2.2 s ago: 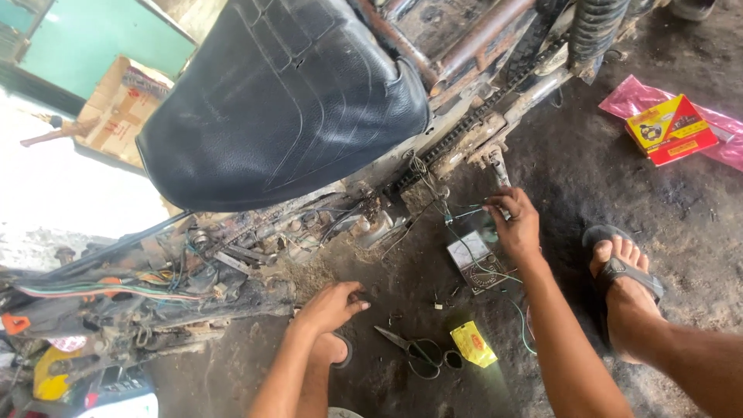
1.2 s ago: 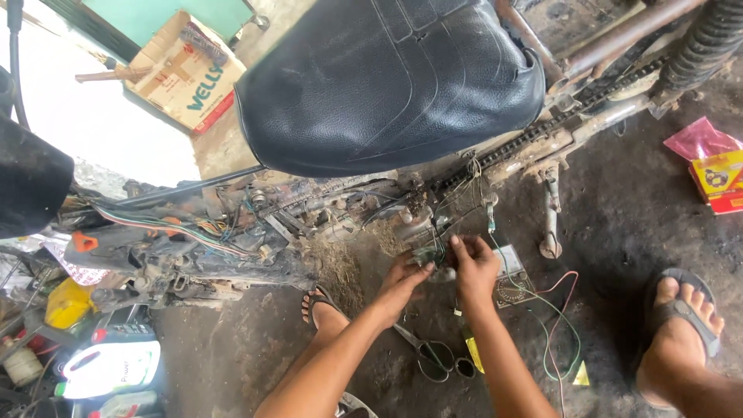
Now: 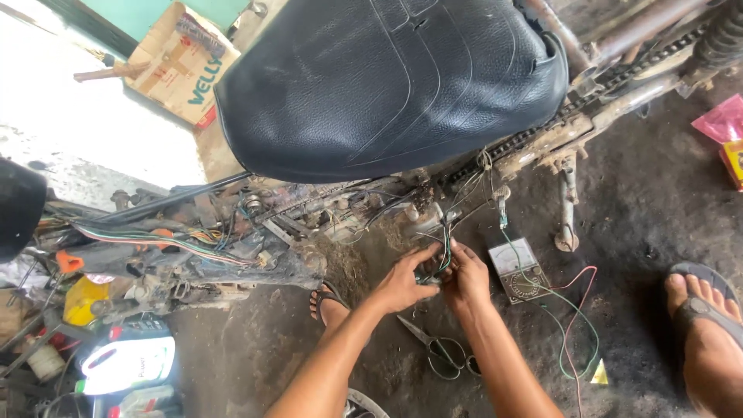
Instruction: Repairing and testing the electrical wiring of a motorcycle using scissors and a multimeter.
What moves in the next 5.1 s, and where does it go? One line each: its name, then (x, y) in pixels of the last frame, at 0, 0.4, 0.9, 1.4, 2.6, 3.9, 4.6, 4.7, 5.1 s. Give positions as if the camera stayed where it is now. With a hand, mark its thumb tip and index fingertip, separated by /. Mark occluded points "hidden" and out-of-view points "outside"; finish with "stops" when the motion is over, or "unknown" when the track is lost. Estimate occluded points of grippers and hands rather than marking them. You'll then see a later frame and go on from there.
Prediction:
small green electrical component with wires: (427, 274) (418, 277) (421, 278) (421, 275) (421, 274) (424, 273) (472, 258) (467, 265) (537, 244)
left hand: (440, 293)/(437, 247) (421, 288)/(432, 257) (418, 287)/(432, 262) (416, 286)/(429, 262) (418, 285)/(432, 257) (420, 288)/(430, 256) (435, 305)/(433, 300) (448, 317)/(444, 309) (449, 247)/(450, 242)
right hand: (453, 240)/(454, 245) (441, 245)/(446, 247) (434, 241)/(442, 247) (430, 242)/(437, 247) (433, 234)/(440, 242) (463, 240)/(462, 244) (481, 248)/(483, 249) (488, 245)/(489, 247) (577, 212)/(580, 216)

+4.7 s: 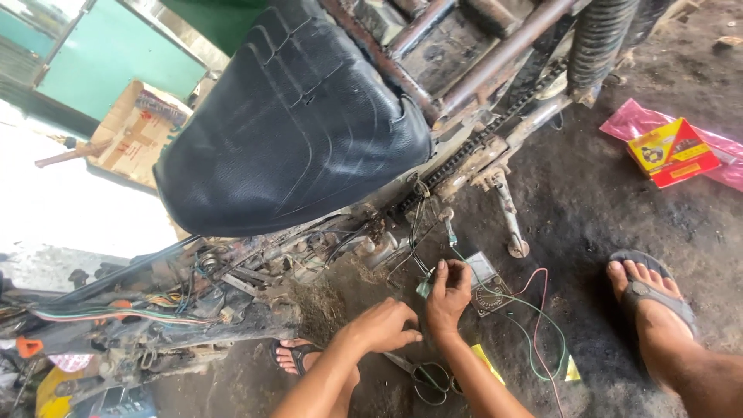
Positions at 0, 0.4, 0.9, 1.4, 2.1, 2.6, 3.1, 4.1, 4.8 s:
small green electrical component with wires: (426, 287) (483, 258) (519, 256) (472, 259) (440, 263) (437, 262) (438, 263) (440, 264) (435, 282)
thin dark motorcycle wire: (418, 243) (421, 241) (449, 214) (422, 220) (416, 229) (416, 228) (415, 228) (415, 227) (413, 234)
left hand: (414, 341)/(411, 333) (407, 272)/(408, 266) (451, 224)/(448, 222) (404, 240)/(407, 234) (403, 251)/(401, 248) (401, 252)/(405, 245) (410, 249)/(408, 251) (409, 246)/(400, 249) (407, 246)/(411, 251)
right hand: (442, 265)/(444, 266) (511, 224)/(515, 227) (529, 214)/(528, 217) (461, 249)/(462, 247) (421, 250)/(420, 247) (422, 256)/(417, 251) (428, 259)/(418, 249) stops

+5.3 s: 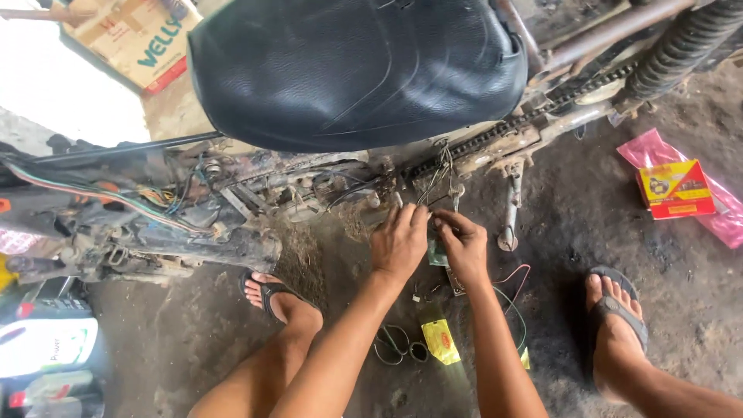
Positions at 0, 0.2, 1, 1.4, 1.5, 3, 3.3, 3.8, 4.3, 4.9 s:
small green electrical component with wires: (437, 252) (437, 252) (435, 263) (436, 264) (444, 262) (441, 267) stops
thin dark motorcycle wire: (428, 195) (432, 195) (412, 215) stops
left hand: (427, 213)/(421, 212) (423, 213)/(418, 218) (464, 274)/(429, 248) (458, 269)/(437, 254) (457, 271)/(435, 257) (462, 277)/(438, 264) (462, 276)/(438, 264) (457, 278)/(433, 265) stops
right hand: (438, 223)/(433, 213) (436, 226)/(431, 217) (438, 218)/(438, 213) (439, 219)/(442, 212) (457, 216)/(461, 203) (448, 238)/(451, 235) (450, 238)/(452, 233) (508, 207)/(513, 197) (512, 194)/(589, 166) (647, 347)/(730, 275)

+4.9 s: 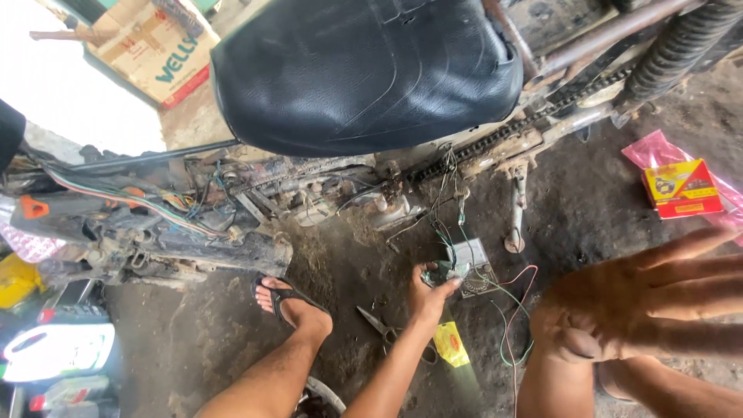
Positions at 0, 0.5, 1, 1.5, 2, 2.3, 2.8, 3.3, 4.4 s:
small green electrical component with wires: (441, 273) (415, 262) (410, 265) (406, 267) (408, 265) (411, 263) (411, 264) (410, 264) (422, 267)
thin dark motorcycle wire: (414, 223) (414, 223) (414, 223) (430, 211) (431, 214) (435, 214) (434, 215) (432, 216) (443, 208)
left hand: (458, 286)/(437, 269) (427, 270)/(404, 262) (425, 263)/(399, 261) (419, 269)/(397, 262) (419, 272)/(397, 266) (420, 272)/(398, 265) (423, 271)/(401, 265) (422, 272)/(399, 265) (436, 278)/(435, 258)
right hand: (633, 337)/(704, 266) (620, 224)/(686, 189) (596, 190)/(624, 166) (473, 213)/(473, 206) (471, 197)/(470, 194) (475, 197)/(473, 195) (471, 201)/(470, 197) (467, 202)/(468, 200) (476, 205)/(478, 194)

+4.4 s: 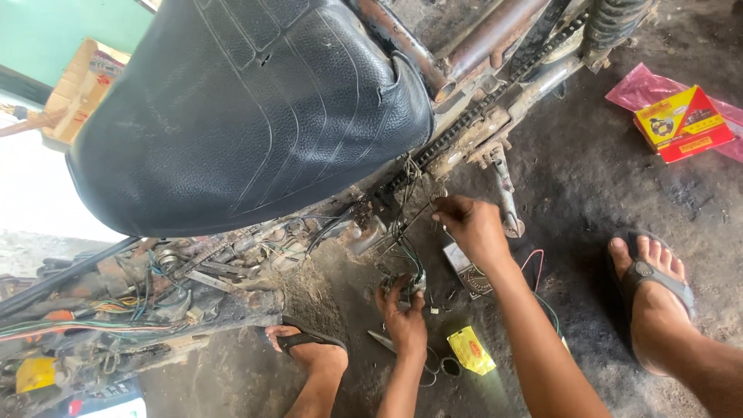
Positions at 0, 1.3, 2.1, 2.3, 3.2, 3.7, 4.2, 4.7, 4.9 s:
small green electrical component with wires: (404, 289) (379, 296) (377, 297) (377, 296) (376, 297) (383, 297) (380, 280) (391, 277) (395, 269)
thin dark motorcycle wire: (412, 219) (398, 232) stops
left hand: (422, 296)/(415, 277) (396, 299)/(368, 286) (397, 302)/(367, 287) (397, 301)/(368, 286) (394, 301)/(369, 286) (399, 294)/(387, 277) (362, 255)/(361, 252) (320, 262)/(320, 263) (329, 277)/(323, 285)
right hand: (438, 217)/(437, 203) (439, 223)/(450, 222) (386, 259)/(394, 262) (384, 254)/(393, 261) (382, 255)/(389, 253) (380, 261)/(385, 256) (381, 265)/(382, 267) (393, 264)/(399, 265) (390, 259)/(397, 261)

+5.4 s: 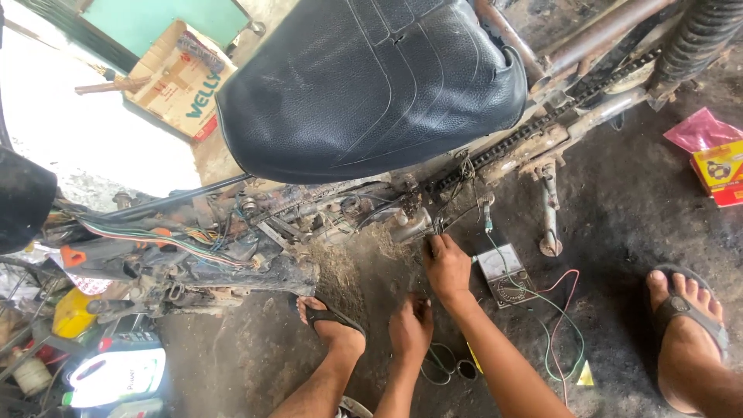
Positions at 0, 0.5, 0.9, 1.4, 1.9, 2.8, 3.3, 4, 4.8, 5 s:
small green electrical component with wires: (441, 260) (448, 260) (454, 260) (488, 249) (466, 252) (460, 247) (438, 261) (448, 264) stops
thin dark motorcycle wire: (457, 218) (457, 218) (457, 218) (491, 191) (463, 202) (460, 209) (453, 209) (458, 209) stops
left hand: (426, 308)/(423, 299) (427, 302)/(425, 293) (433, 242)/(433, 237) (503, 212)/(495, 212) (433, 213)/(433, 211) (437, 227)/(439, 225) (434, 229)/(433, 232) (427, 229)/(434, 225) (433, 229)/(438, 220) (441, 225)/(435, 219)
right hand: (428, 245)/(432, 244) (424, 245)/(429, 243) (468, 249)/(472, 246) (459, 251)/(468, 253) (453, 237)/(456, 235) (449, 228)/(451, 227) (445, 235)/(440, 228) (449, 231)/(447, 226) stops

